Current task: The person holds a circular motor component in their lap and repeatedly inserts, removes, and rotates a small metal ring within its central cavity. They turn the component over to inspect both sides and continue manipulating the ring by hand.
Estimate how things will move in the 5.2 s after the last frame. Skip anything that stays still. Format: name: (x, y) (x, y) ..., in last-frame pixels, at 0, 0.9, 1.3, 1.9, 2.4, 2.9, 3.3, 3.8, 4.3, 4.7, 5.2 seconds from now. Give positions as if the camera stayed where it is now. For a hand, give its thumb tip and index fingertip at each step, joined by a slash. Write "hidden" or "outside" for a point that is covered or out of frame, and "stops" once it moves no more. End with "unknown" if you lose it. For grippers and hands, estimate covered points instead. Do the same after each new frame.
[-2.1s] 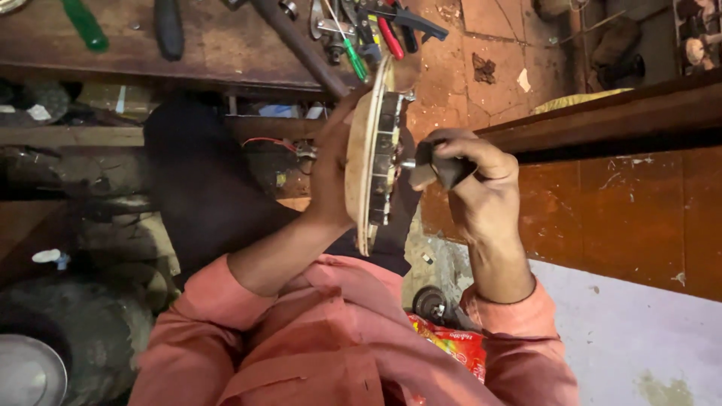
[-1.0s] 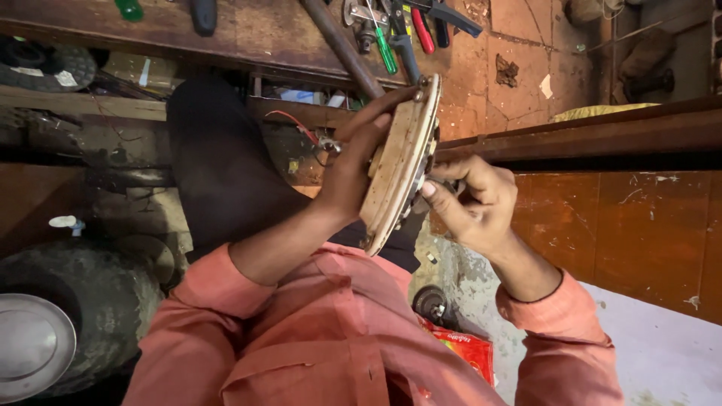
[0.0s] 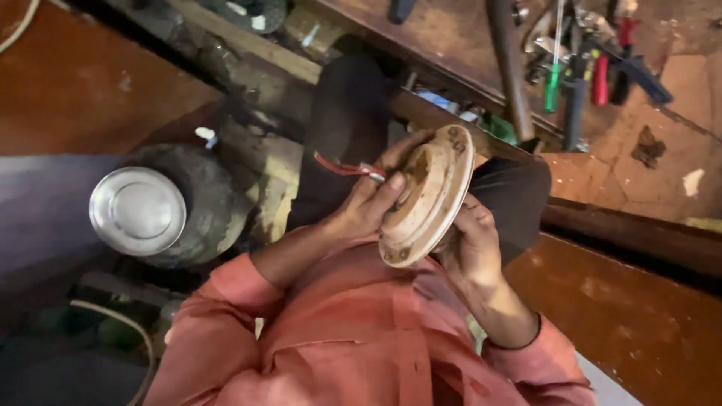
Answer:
round fan motor stator with cream cover: (428, 196) (415, 174) (400, 171) (410, 168) (393, 177) (392, 165) (394, 173) (392, 174) (387, 173) stops
dark piece of sandpaper: (509, 225) (441, 209) (432, 208) (426, 209) (407, 223) (406, 198) (409, 203) (402, 207) (396, 206) (396, 208) (421, 204)
left hand: (405, 176)/(421, 134) (384, 146)/(420, 151) (376, 140)/(407, 140) (386, 144)/(409, 132) (371, 155)/(396, 144) (365, 152)/(385, 143) (366, 153)/(394, 139) (364, 151)/(390, 138) (359, 159)/(388, 143) (357, 140)/(392, 142) (360, 143)/(395, 136)
right hand: (453, 206)/(438, 192) (441, 193)/(449, 187) (423, 196)/(431, 188) (428, 189)/(435, 181) (416, 190)/(415, 186) (414, 179)/(412, 172) (416, 181)/(408, 177) (413, 183)/(407, 178) (406, 189)/(407, 179) (404, 187)/(400, 178) (405, 197)/(409, 180)

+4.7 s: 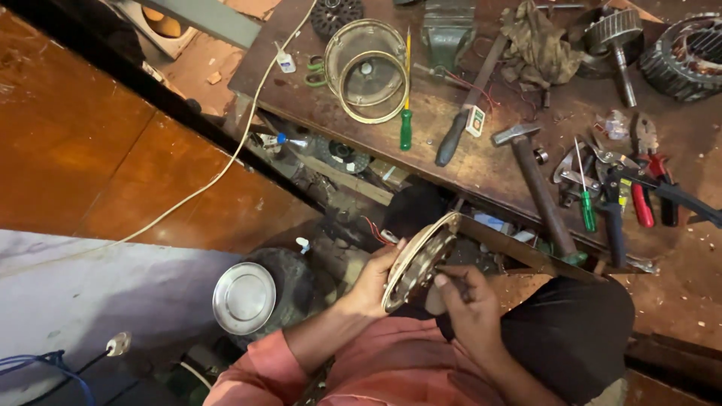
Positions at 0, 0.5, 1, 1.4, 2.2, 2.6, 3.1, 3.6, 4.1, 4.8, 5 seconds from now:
round fan motor stator with cream cover: (422, 263) (422, 264) (425, 264) (426, 266) (427, 264) (425, 264) (425, 260) (425, 265) (430, 266) (401, 265) (400, 269)
dark piece of sandpaper: (437, 298) (453, 292) (445, 297) (442, 297) (453, 293) (451, 292) (445, 294) (452, 289) (454, 293) (452, 305) (443, 307)
left hand: (402, 237)/(430, 241) (404, 239)/(433, 237) (405, 245)/(434, 236) (407, 244)/(433, 241) (407, 247)/(431, 242) (403, 240)/(432, 239) (404, 241)/(429, 237) (404, 241)/(434, 243) (408, 248)/(433, 241) (394, 261)/(402, 257) (397, 264)/(403, 254)
right hand: (443, 279)/(442, 273) (439, 285)/(443, 271) (444, 282)/(448, 278) (447, 284)/(456, 280) (442, 287)/(450, 284) (443, 281)/(449, 278) (450, 273)/(450, 274) (438, 283)/(450, 271) (447, 281)/(454, 275) (450, 291)/(451, 288) (439, 300)/(443, 294)

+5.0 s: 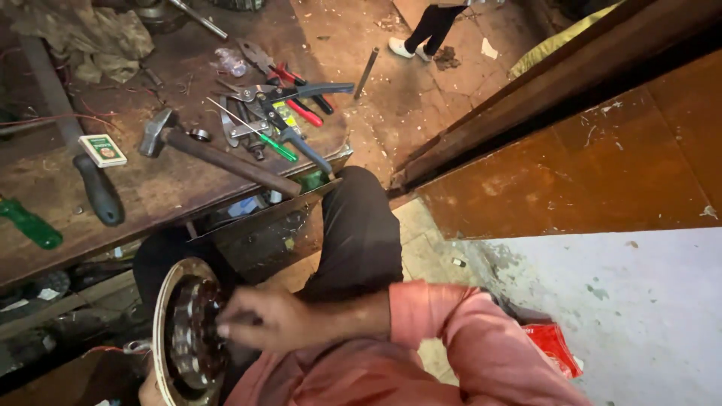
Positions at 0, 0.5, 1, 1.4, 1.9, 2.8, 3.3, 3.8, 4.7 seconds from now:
round fan motor stator with cream cover: (192, 334) (194, 327) (190, 319) (195, 325) (188, 324) (210, 322) (210, 309) (203, 317) (202, 316)
dark piece of sandpaper: (240, 334) (245, 333) (239, 312) (238, 319) (231, 320) (248, 320) (249, 310) (247, 315) (243, 321)
left hand: (181, 336)/(181, 318) (225, 349)/(204, 322) (211, 342)/(180, 312) (174, 340)/(191, 324) (217, 350)/(192, 330) (167, 327)/(187, 325) (182, 325)/(192, 312) (160, 324)/(184, 287) (158, 327)/(183, 288)
right hand: (229, 334)/(229, 324) (233, 302)/(234, 303) (221, 313)/(223, 301) (224, 323)/(225, 311) (214, 329)/(208, 314) (232, 309)/(233, 303) (233, 311)/(231, 300) (228, 319)/(229, 311) (232, 301)/(234, 296)

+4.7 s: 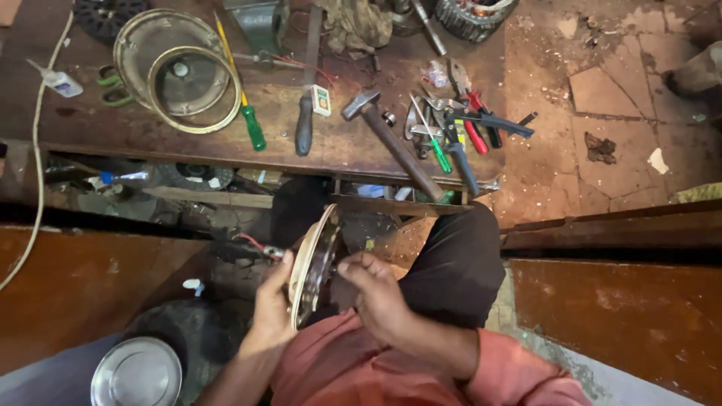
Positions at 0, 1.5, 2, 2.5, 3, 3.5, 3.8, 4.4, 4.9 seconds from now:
round fan motor stator with cream cover: (316, 266) (352, 233) (378, 231) (371, 236) (367, 221) (364, 222) (366, 218) (390, 227) (389, 226)
dark piece of sandpaper: (343, 290) (377, 256) (389, 256) (379, 262) (390, 240) (391, 234) (380, 243) (395, 255) (406, 250)
left hand: (288, 255)/(313, 236) (330, 226)/(348, 222) (356, 228)/(373, 228) (352, 223)/(371, 222) (345, 211)/(364, 214) (341, 216)/(362, 215) (345, 208)/(359, 209) (368, 217)/(384, 220) (367, 210)/(386, 214)
right hand: (344, 268)/(346, 266) (367, 249)/(369, 244) (394, 240)/(392, 243) (384, 241)/(386, 246) (381, 230)/(385, 227) (379, 229)/(381, 215) (384, 227)/(385, 224) (395, 238)/(395, 242) (391, 242)/(398, 240)

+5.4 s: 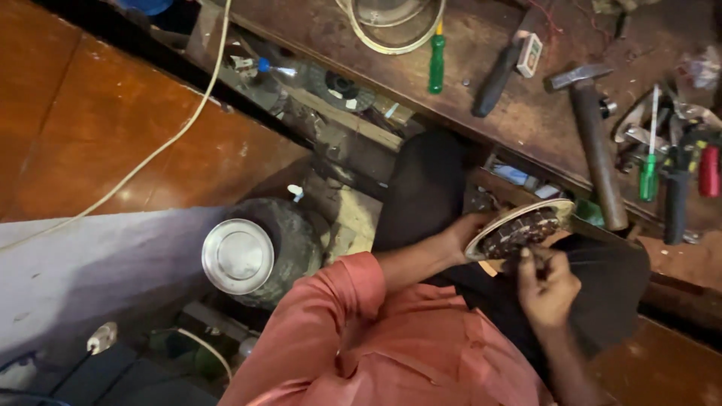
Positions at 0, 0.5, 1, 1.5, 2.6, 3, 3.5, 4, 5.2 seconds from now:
round fan motor stator with cream cover: (519, 229) (515, 224) (511, 232) (509, 226) (506, 229) (511, 222) (503, 223) (500, 224) (507, 228)
dark piece of sandpaper: (530, 263) (521, 260) (533, 269) (525, 261) (515, 267) (545, 278) (553, 275) (545, 279) (518, 256)
left hand: (499, 216)/(515, 223) (494, 212)/(513, 216) (495, 210)/(515, 218) (491, 212)/(508, 219) (496, 203)/(518, 216) (496, 198)/(524, 208) (495, 200)/(520, 209) stops
right hand: (525, 250)/(530, 252) (537, 249)/(534, 250) (522, 257)/(527, 257) (520, 251)/(529, 249) (537, 254)/(528, 252) (561, 267)/(555, 260) (576, 268)/(565, 256) (548, 267)/(545, 257) (537, 253)/(523, 247)

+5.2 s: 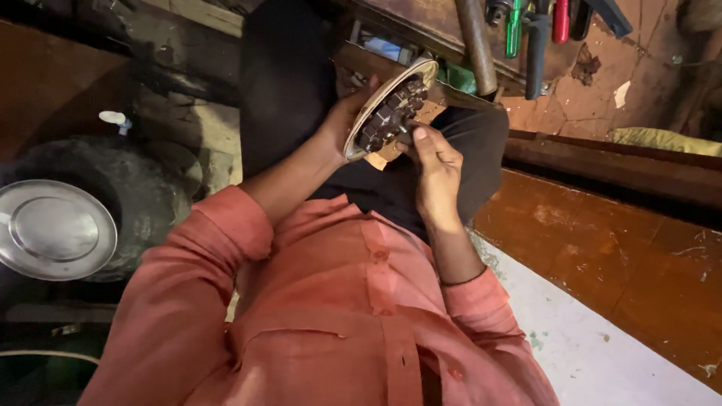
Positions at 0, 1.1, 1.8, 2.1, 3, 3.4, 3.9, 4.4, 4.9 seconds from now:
dark piece of sandpaper: (407, 139) (415, 145) (410, 146) (399, 158) (394, 157) (398, 158) (402, 160) (407, 162) (398, 158)
left hand: (371, 79)/(402, 89) (371, 80)/(404, 91) (370, 88)/(389, 96) (371, 84)/(394, 94) (371, 88)/(392, 96) (374, 88)/(391, 96) (374, 93)/(388, 99) (376, 89)/(390, 96) (370, 86)/(389, 93)
right hand: (425, 131)/(411, 127) (402, 132)/(404, 128) (405, 127)/(410, 133) (408, 121)/(406, 132) (410, 120)/(412, 126) (407, 120)/(408, 126) (424, 124)/(421, 133) (412, 121)/(408, 137) (420, 121)/(419, 129)

